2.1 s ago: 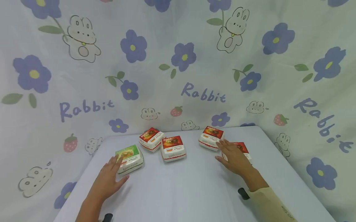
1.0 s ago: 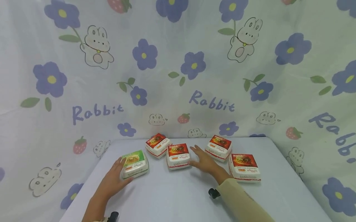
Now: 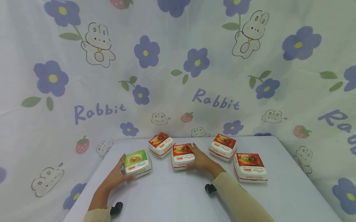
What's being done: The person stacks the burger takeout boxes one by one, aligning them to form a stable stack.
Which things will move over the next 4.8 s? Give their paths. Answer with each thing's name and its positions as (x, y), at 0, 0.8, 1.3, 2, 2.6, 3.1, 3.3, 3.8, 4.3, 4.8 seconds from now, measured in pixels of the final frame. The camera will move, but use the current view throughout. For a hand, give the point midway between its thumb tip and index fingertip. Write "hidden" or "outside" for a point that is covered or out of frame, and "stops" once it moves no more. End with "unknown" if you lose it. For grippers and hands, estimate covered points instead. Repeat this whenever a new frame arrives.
red and white burger box: (183, 157) (191, 167) (194, 172) (195, 173) (194, 174) (194, 174) (195, 174) (195, 175) (195, 176) (195, 181)
green and white burger box: (137, 163) (139, 165) (141, 166) (143, 167) (152, 163) (161, 160) (166, 159) (175, 158) (183, 158) (187, 160)
left hand: (123, 166) (126, 166) (127, 167) (129, 169) (137, 166) (147, 162) (152, 161) (161, 159) (169, 159) (173, 160)
right hand: (180, 156) (188, 167) (192, 173) (196, 174) (195, 175) (195, 174) (195, 173) (195, 169) (194, 167) (195, 165)

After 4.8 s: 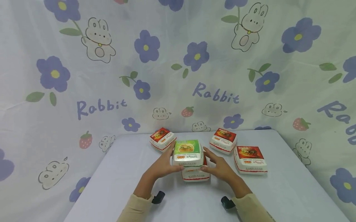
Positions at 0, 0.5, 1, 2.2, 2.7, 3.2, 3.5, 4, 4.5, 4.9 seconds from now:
green and white burger box: (188, 154) (192, 155) (194, 156) stops
left hand: (174, 154) (176, 156) (179, 158) (178, 158) (177, 158) (170, 159) (162, 150) (151, 143) stops
right hand: (196, 158) (200, 158) (202, 160) (201, 161) (201, 159) (202, 154) stops

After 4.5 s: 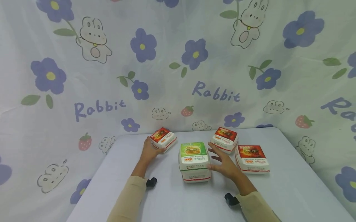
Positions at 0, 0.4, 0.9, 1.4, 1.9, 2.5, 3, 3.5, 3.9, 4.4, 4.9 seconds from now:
red and white burger box: (164, 139) (163, 139) (164, 138) (165, 133) (167, 132) (170, 133) (175, 134) (182, 137) (188, 139) (191, 141) (193, 144)
left hand: (150, 143) (151, 142) (151, 142) (151, 137) (152, 135) (156, 135) (160, 136) (166, 139) (173, 140) (177, 141) (177, 143)

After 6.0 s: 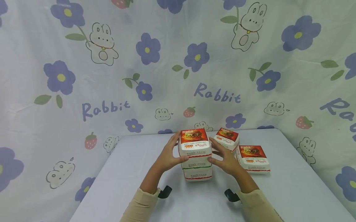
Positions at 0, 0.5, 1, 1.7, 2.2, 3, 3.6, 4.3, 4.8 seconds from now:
red and white burger box: (254, 159) (254, 159) (254, 159) (254, 159) (254, 159) (255, 156) (261, 155) stops

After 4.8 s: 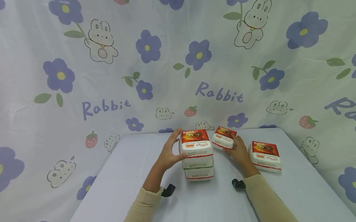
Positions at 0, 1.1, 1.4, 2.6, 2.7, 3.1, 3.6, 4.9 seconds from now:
red and white burger box: (224, 138) (223, 128) (225, 124) (214, 121) (212, 121) (206, 124) (199, 127) (194, 131)
right hand: (224, 142) (224, 131) (226, 126) (215, 122) (213, 123) (208, 125) (202, 128) (198, 134)

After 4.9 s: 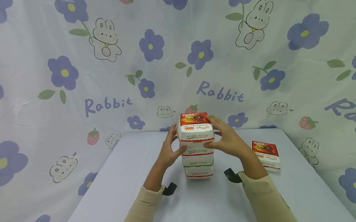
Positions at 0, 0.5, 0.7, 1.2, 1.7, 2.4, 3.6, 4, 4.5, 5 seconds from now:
red and white burger box: (266, 155) (266, 155) (266, 155) (266, 155) (266, 155) (266, 155) (261, 154) (259, 154) (249, 153) (248, 150)
right hand: (200, 131) (200, 132) (200, 133) (201, 132) (205, 132) (233, 135) (258, 156) (254, 155) (248, 157) (247, 153)

